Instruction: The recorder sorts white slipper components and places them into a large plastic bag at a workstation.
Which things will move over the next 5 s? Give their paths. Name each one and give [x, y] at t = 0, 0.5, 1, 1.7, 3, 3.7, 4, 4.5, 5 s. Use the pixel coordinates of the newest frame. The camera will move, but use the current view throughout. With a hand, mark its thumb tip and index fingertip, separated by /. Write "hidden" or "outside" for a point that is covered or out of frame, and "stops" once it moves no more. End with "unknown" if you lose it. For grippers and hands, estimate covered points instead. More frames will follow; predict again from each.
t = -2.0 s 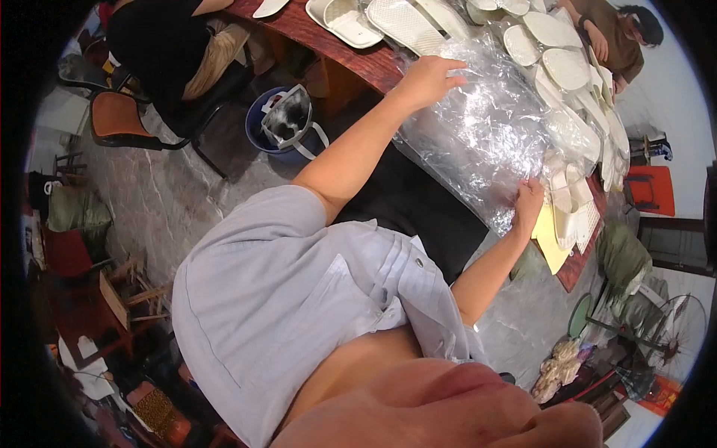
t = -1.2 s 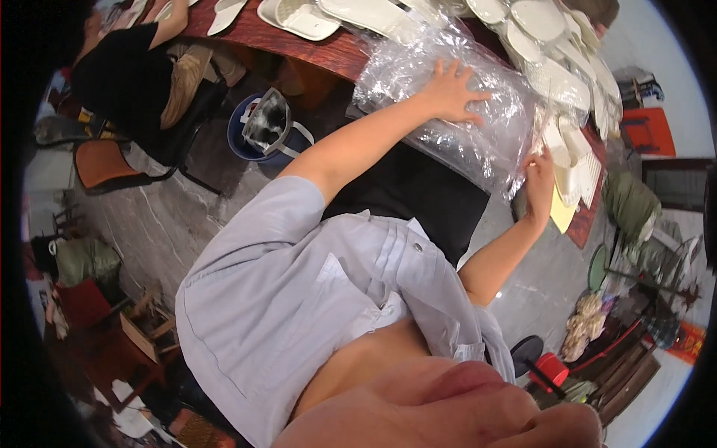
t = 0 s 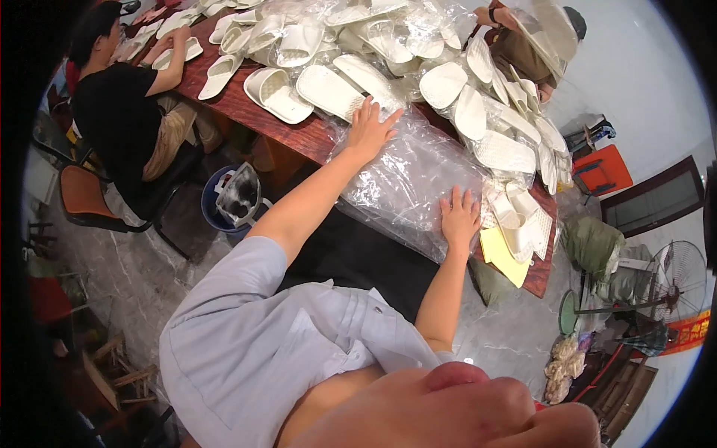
white slide slipper: [527, 215] [527, 215] [527, 215] [527, 215] [527, 215] [522, 205] [523, 207] [569, 171] [420, 173]
white slide slipper: [507, 222] [507, 222] [507, 222] [507, 222] [507, 222] [503, 211] [504, 213] [534, 201] [440, 211]
left hand: [394, 132]/[403, 112] [365, 175]/[374, 152] [398, 113]/[399, 99] [425, 114]/[430, 100] [436, 211]/[441, 186] [431, 204]/[440, 181] [432, 209]/[439, 186] [434, 209]/[441, 184] [441, 189]/[449, 167]
right hand: [442, 203]/[457, 189] [442, 201]/[456, 188] [444, 200]/[460, 188] [444, 205]/[459, 192] [459, 214]/[469, 199] [519, 214]/[535, 204] [524, 217]/[525, 200] [563, 214]/[571, 186] [454, 202]/[457, 168]

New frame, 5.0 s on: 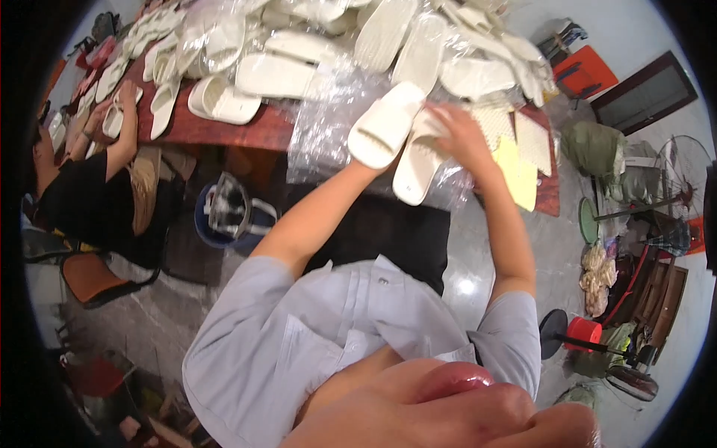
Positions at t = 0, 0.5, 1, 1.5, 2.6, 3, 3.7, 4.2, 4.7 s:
white slide slipper: [387, 123] [384, 123] [387, 125] [434, 133] [434, 133] [434, 133] [423, 118] [427, 123] [427, 128]
white slide slipper: [420, 157] [446, 157] [437, 81] [490, 35] [495, 69] [492, 80] [437, 144] [419, 192] [421, 195]
left hand: [416, 131]/[417, 106] [421, 144]/[417, 120] [422, 154]/[421, 123] [421, 154]/[416, 126] [422, 150]/[412, 124] [424, 147]/[411, 119] [409, 116]/[406, 110] stops
right hand: [435, 140]/[426, 105] [468, 139]/[475, 109] [474, 78]/[464, 59] [519, 53]/[517, 27] [526, 65]/[515, 44] [517, 78]/[510, 62] [455, 158]/[457, 131] [447, 201]/[429, 161] [451, 234]/[440, 167]

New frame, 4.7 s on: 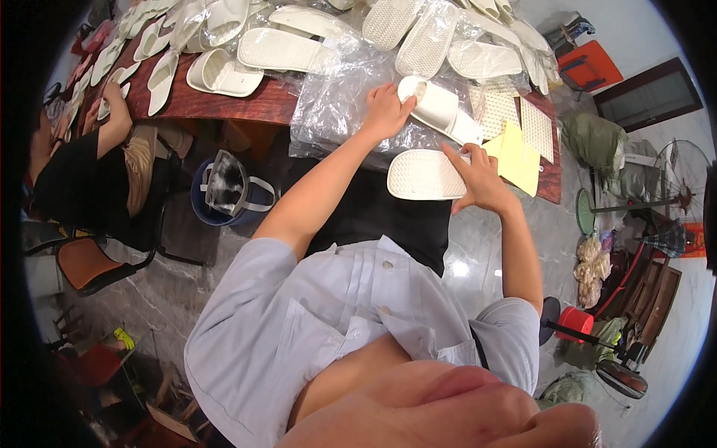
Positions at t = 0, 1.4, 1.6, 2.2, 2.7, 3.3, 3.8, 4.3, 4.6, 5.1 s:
white slide slipper: [437, 109] [441, 108] [438, 100] [435, 95] [482, 85] [418, 72] [419, 85] stops
white slide slipper: [428, 175] [422, 142] [421, 135] [418, 133] [466, 94] [400, 98] [387, 125] [386, 124] [388, 130] [389, 136]
left hand: [415, 100]/[411, 91] [401, 84]/[404, 93] [393, 76]/[404, 88] [399, 79]/[407, 87] [420, 124]/[422, 104] [399, 128]/[389, 109] [394, 101]/[390, 73] [404, 97]/[396, 65] [404, 94]/[391, 67] [402, 107]/[385, 74]
right hand: [454, 216]/[447, 149] [452, 164]/[453, 157] [450, 157]/[451, 133] [436, 148]/[435, 117] [475, 113]/[474, 89] [417, 102]/[412, 90] [400, 108]/[396, 96] [407, 110]/[405, 108] [405, 116]/[406, 114] [405, 123]/[405, 122]

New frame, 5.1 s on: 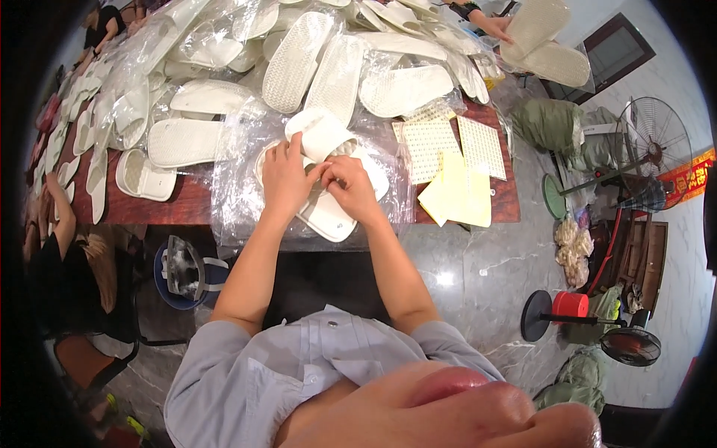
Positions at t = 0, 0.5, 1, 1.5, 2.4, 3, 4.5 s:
white slide slipper: [330, 143] [333, 152] [333, 148] [345, 142] [342, 147] stops
white slide slipper: [316, 205] [316, 212] [317, 205] [323, 186] [322, 189] [323, 188] [317, 186]
left hand: [324, 167]/[298, 136] [321, 173]/[298, 138] [327, 165]/[301, 136] [336, 151]/[308, 125] [332, 155]/[306, 129] stops
right hand: [330, 186]/[329, 186] [328, 193]/[327, 190] [335, 181]/[330, 178] [402, 155]/[397, 150] [387, 181]/[389, 176] [385, 178]/[389, 175] [379, 181]/[384, 176]

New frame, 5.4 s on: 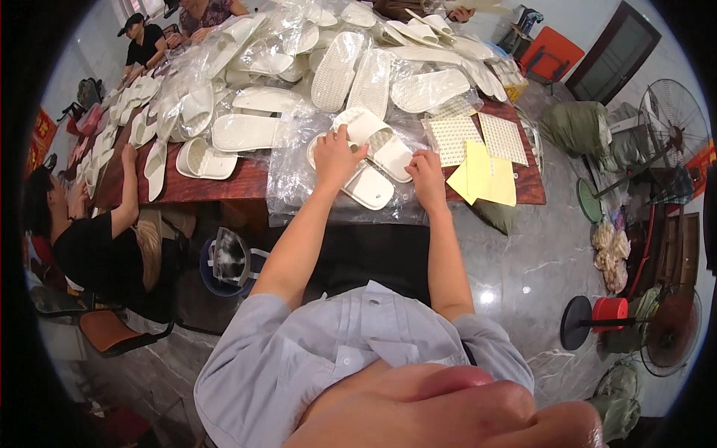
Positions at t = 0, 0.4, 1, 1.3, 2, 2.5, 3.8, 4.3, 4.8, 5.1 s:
white slide slipper: [376, 141] [376, 143] [378, 143] [381, 140] [384, 139] [382, 139] [382, 137] [374, 122] [359, 115] [218, 109]
white slide slipper: [358, 180] [358, 181] [362, 180] [366, 177] [370, 175] [369, 175] [369, 173] [365, 174] [342, 175] [207, 165]
left hand: [365, 150]/[344, 130] [363, 151]/[342, 129] [367, 150]/[345, 129] [374, 149]/[349, 128] [377, 148]/[353, 127] [376, 147]/[352, 125] [379, 147]/[352, 125] [367, 139]/[339, 122] [340, 129]/[314, 105] [194, 133]/[190, 127]
right hand: [407, 171]/[414, 167] [408, 172]/[414, 168] [412, 171]/[416, 167] [416, 171]/[420, 168] [422, 167]/[423, 163] [419, 166]/[423, 164] [420, 160]/[427, 155] [433, 152]/[433, 141] [417, 169]/[412, 155] [426, 172]/[423, 160]

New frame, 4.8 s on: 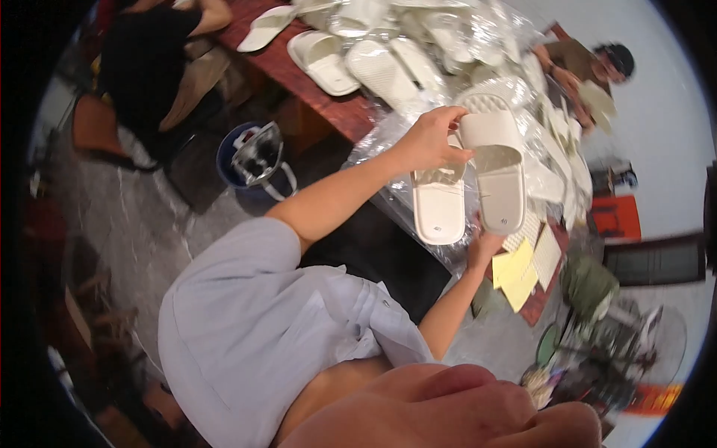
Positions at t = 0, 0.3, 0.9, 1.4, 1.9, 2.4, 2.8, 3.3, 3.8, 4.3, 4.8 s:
white slide slipper: [494, 162] [384, 37] hidden hidden hidden hidden hidden hidden hidden hidden hidden
white slide slipper: [439, 190] [329, 69] hidden hidden hidden hidden hidden hidden hidden hidden hidden
white slide slipper marked 41: [328, 65] [328, 65] [328, 65] [322, 35] outside [506, 80] [409, 164] [400, 172] [391, 181] [393, 175] [394, 167]
white slide slipper marked 41: [300, 49] [300, 49] [300, 49] [347, 61] [413, 86] [491, 129] [432, 199] stops
left hand: [473, 159]/[468, 118] [347, 34]/[344, 24] [327, 44]/[326, 31] [314, 2]/outside outside [515, 19]/[528, 10] [413, 134]/[436, 119] [424, 141]/[449, 115] [432, 180]/[461, 156] [437, 181]/[461, 159] [431, 174]/[458, 156]

